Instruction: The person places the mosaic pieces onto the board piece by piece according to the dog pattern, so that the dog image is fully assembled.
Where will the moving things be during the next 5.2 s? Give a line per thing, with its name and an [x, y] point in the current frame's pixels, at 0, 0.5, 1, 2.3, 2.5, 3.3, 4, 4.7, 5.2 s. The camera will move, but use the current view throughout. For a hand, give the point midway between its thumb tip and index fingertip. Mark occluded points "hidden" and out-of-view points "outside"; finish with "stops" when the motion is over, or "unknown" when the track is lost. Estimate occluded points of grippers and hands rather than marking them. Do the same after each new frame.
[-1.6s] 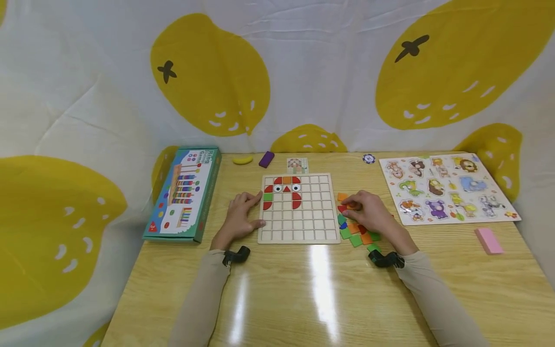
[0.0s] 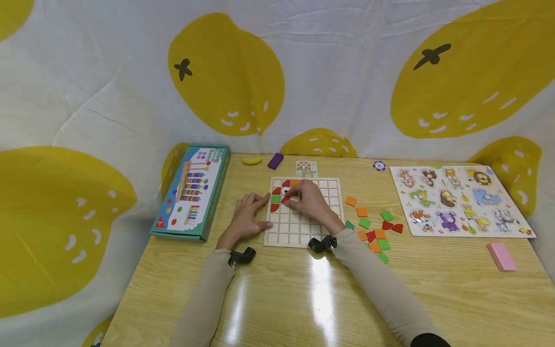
red quarter-circle tile: [387, 226] [389, 226] [390, 226] [285, 206] stops
green square tile: [387, 215] [387, 215] [387, 215] [387, 215] [387, 215] [387, 215] [384, 216] [376, 207] [376, 208]
right hand: [284, 200] [356, 210] [388, 227] [283, 209] [284, 208] [333, 207] [383, 218] [371, 204] [363, 211]

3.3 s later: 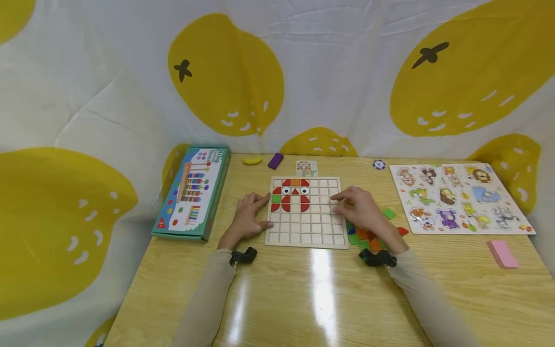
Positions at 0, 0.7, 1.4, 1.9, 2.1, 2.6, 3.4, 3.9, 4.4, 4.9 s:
green square tile: [388, 213] [384, 214] [376, 205] [375, 207] [375, 207] [375, 207] [375, 207] [377, 206] [316, 204] [295, 216]
orange square tile: [362, 211] [362, 211] [362, 211] [361, 211] [355, 202] [296, 204] stops
right hand: [333, 206] [383, 216] [371, 202] [363, 209] [349, 200] [296, 207] [325, 199] [378, 207] [318, 206] [295, 220]

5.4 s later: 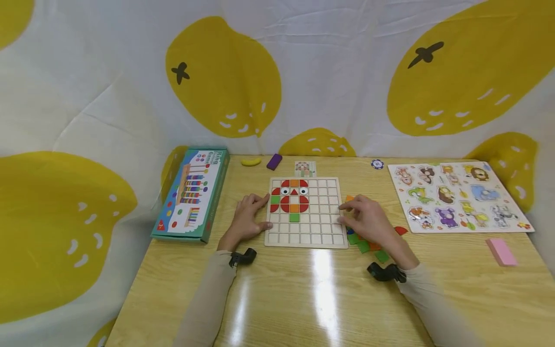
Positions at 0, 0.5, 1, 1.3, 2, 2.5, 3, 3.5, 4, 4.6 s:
green square tile: [365, 222] [365, 221] [306, 223] [295, 227] stops
green square tile: [353, 238] [353, 238] [353, 238] [353, 238] [353, 238] [354, 238] [354, 238] [339, 224] [298, 237] [297, 237]
right hand: [338, 218] [363, 221] [308, 225] [293, 229] [323, 232] [356, 242] [357, 242] [338, 226] [295, 242] [295, 241]

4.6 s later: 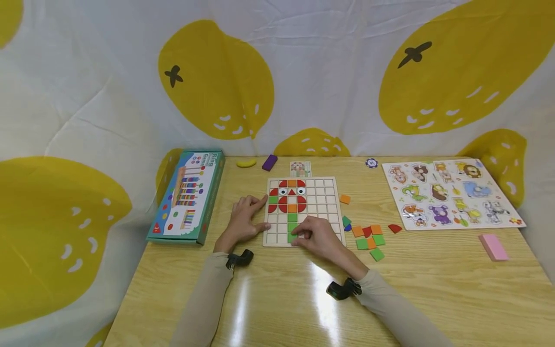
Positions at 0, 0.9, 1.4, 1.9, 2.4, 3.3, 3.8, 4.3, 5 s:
orange square tile: [345, 199] [350, 194] [307, 216] stops
orange square tile: [376, 229] [376, 229] [376, 229] [376, 229] [375, 229] [310, 222] [303, 227] stops
right hand: [291, 241] [345, 194] [307, 218] [305, 220] [371, 226] [310, 226] [304, 232] [307, 229] [357, 232]

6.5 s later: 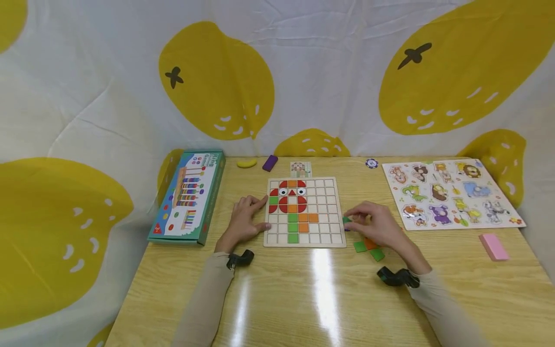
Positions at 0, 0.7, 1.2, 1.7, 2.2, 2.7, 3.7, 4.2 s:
orange square tile: [370, 244] [370, 243] [355, 221] [315, 226] stops
teal quarter-circle tile: [346, 221] [346, 221] [346, 221] [346, 221] [346, 221] [346, 221] [345, 205] [323, 216]
right hand: [345, 223] [366, 247] [350, 221] [314, 230] [314, 230] [363, 223] [345, 207] [323, 220]

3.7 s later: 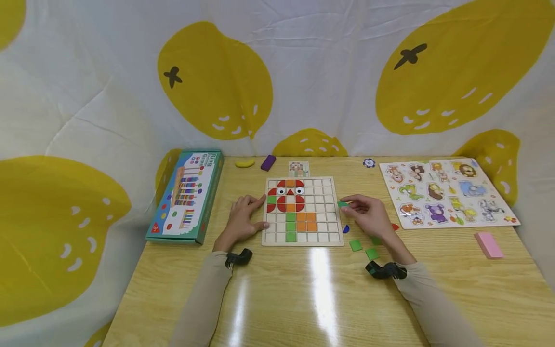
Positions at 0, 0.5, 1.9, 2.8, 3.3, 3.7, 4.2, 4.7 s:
teal quarter-circle tile: [343, 204] [321, 215] stops
green square tile: [376, 240] [376, 240] [343, 218] [322, 224] stops
green square tile: [356, 245] [356, 245] [356, 245] [356, 245] [356, 245] [355, 244] [352, 227] [325, 230]
right hand: [342, 206] [320, 219] [344, 221] [322, 227] [360, 246] [356, 247] [353, 227] [327, 235]

